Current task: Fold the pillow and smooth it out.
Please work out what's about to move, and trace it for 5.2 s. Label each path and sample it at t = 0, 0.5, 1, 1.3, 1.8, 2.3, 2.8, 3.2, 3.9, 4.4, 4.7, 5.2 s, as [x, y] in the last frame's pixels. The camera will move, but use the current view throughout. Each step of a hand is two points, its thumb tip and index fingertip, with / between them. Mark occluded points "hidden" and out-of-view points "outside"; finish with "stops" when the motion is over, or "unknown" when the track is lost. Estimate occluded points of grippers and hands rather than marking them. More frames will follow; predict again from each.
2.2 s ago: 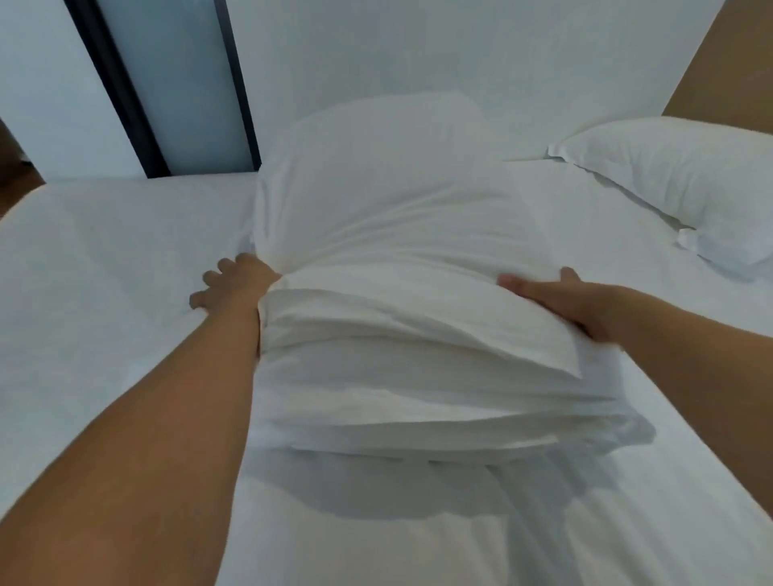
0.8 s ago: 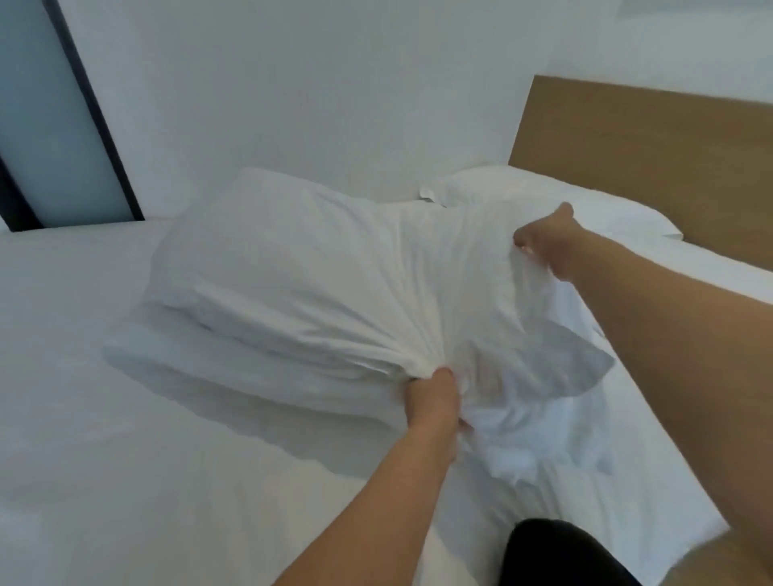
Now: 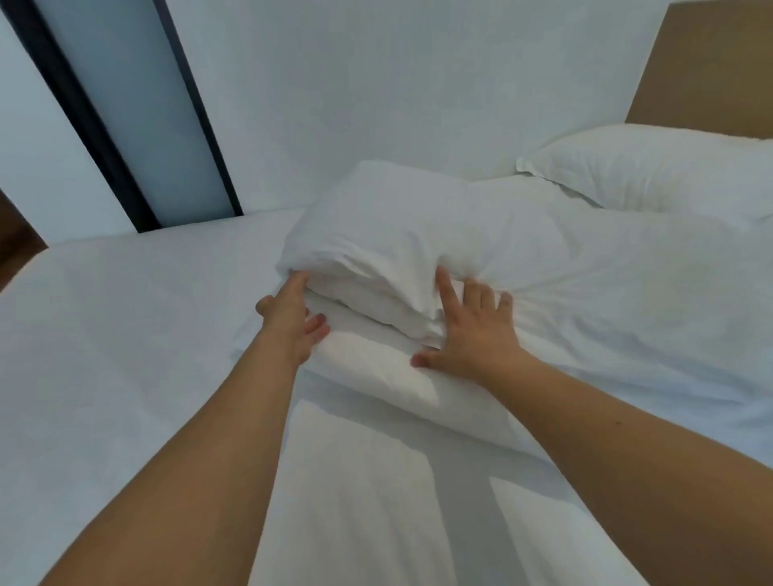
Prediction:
folded white duvet: [507, 296] [507, 297] [498, 297] [517, 311] [520, 318] [481, 275] stops
left hand: [312, 266]/[288, 292] [338, 214]/[326, 214] [349, 258]/[365, 287] [387, 256]/[380, 256] [365, 336]/[360, 342] [396, 279]/[389, 234] [430, 190]/[423, 177] [399, 233]/[385, 220] [569, 362]/[525, 326] outside outside outside
right hand: [411, 350]/[446, 263] [445, 351]/[453, 284] [475, 349]/[459, 279] [517, 341]/[510, 303] [475, 421]/[469, 376] [522, 240]/[527, 216] [483, 219]/[488, 199] [506, 254]/[523, 233] [708, 371]/[728, 333] outside outside outside

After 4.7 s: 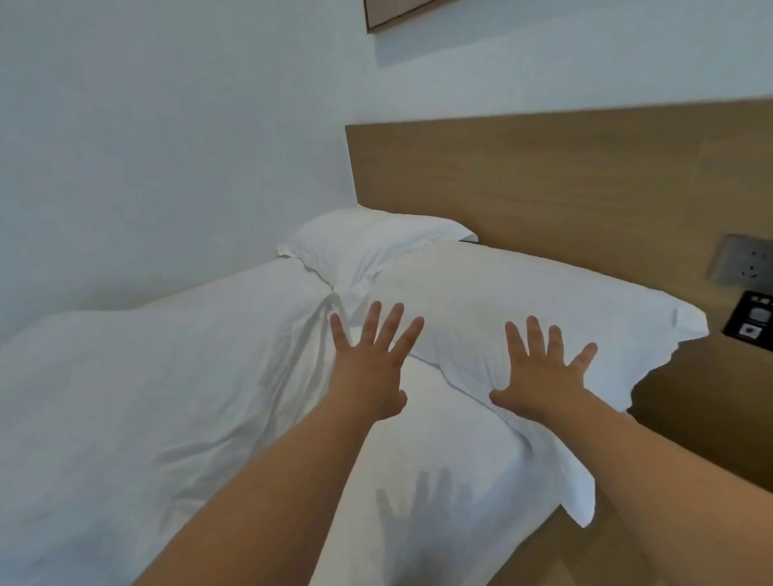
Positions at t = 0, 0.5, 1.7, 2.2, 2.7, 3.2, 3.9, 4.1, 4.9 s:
white pillow: [519, 332] [530, 342] [413, 149] [182, 169] [160, 313] [156, 307] [192, 295] stops
white pillow: [362, 245] [362, 245] [362, 245] [362, 245] [362, 245] [362, 245] [362, 245] [362, 245] [379, 255]
left hand: [406, 384]/[417, 312] [440, 338]/[452, 296] [273, 20]/[285, 31] [65, 96]/[89, 95] [149, 340]/[127, 333] [155, 336]/[139, 335] [287, 274]/[289, 241] [308, 279]/[317, 243] [333, 291]/[339, 285]
right hand: [486, 385]/[512, 318] [476, 372]/[496, 309] outside [193, 106]/[192, 101] [209, 335]/[197, 313] [205, 315]/[196, 295] [386, 274]/[388, 246] [387, 286]/[374, 250] [379, 279]/[377, 279]

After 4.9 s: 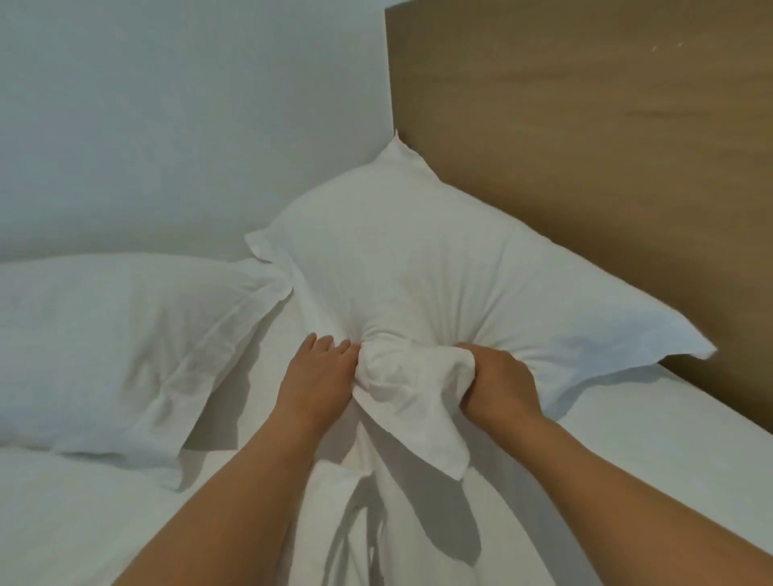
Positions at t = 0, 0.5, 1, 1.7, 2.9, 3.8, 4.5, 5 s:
white pillow: [447, 290] [526, 318] [567, 397] [566, 397] outside outside stops
left hand: [343, 369]/[356, 353] [609, 407]/[651, 419] outside/[653, 447] [489, 424]/[495, 417] outside outside unknown

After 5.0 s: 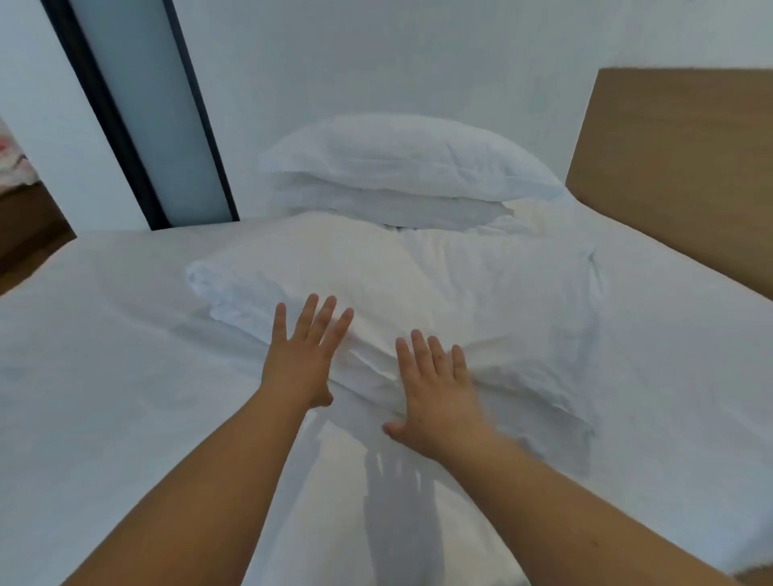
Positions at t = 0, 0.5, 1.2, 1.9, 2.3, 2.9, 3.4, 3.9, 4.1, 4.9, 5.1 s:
folded white duvet: [411, 320] [404, 321] [454, 304] [421, 225] [422, 307] [440, 319] [423, 305] [424, 305] [429, 319] [432, 334] [429, 333]
left hand: [333, 389]/[346, 304] [334, 332]/[355, 312] [370, 298]/[389, 271] [350, 130]/[354, 120] [337, 340]/[331, 312] [418, 447]/[428, 415] [428, 413]/[437, 379] [494, 401]/[489, 405] [488, 413]/[482, 410] [405, 404]/[391, 332] [391, 416]/[392, 353]
right hand: [384, 412]/[405, 329] [397, 409]/[407, 344] [534, 304]/[528, 276] [489, 190]/[489, 171] [453, 378]/[448, 335] [500, 367]/[470, 324] [472, 313]/[461, 279] [491, 296]/[462, 265] [486, 314]/[468, 287] [454, 422]/[456, 346] [472, 405]/[465, 370]

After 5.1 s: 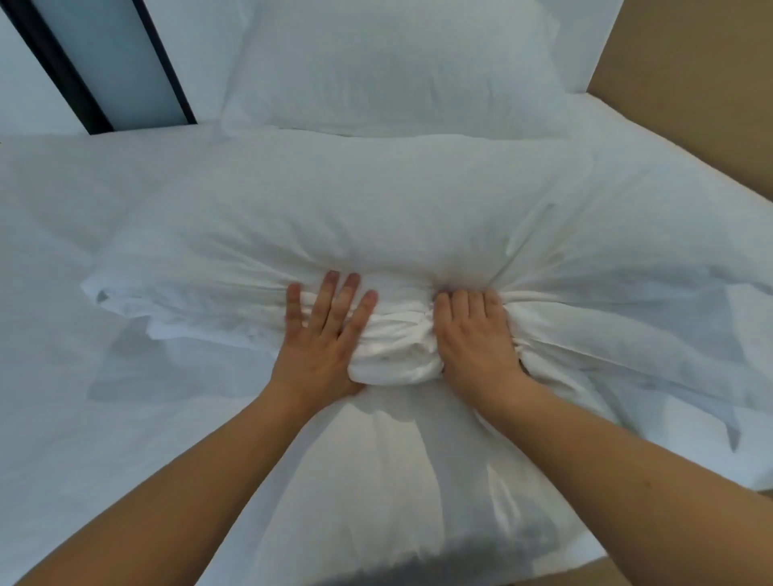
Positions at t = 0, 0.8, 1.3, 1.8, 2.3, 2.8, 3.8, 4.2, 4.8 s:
folded white duvet: [417, 266] hidden outside outside [578, 8] [469, 136] hidden hidden outside

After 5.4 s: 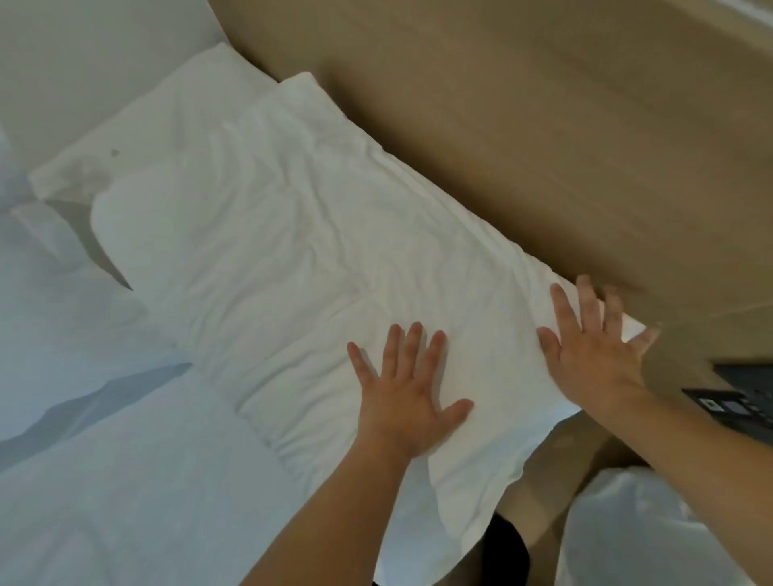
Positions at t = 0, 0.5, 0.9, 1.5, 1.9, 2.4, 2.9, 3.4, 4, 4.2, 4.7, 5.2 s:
folded white duvet: [350, 296] [364, 328] [112, 367] stops
white pillow: [66, 320] [66, 320] [66, 320] [66, 320] [66, 320] outside outside [353, 363] [347, 398] stops
left hand: [469, 396]/[436, 328] [448, 570]/[435, 481] [236, 395]/[240, 368] [99, 383]/[34, 347] outside outside outside [159, 294]/[174, 280] [103, 366]/[64, 322] [40, 415]/outside outside outside
right hand: [545, 327]/[570, 285] [544, 333]/[598, 327] [328, 355]/[345, 303] [112, 346]/[50, 311] [51, 407]/outside [22, 340]/outside outside [273, 410]/[270, 381] [171, 418]/[140, 379] [84, 414]/[27, 382] [65, 343]/[16, 320] outside

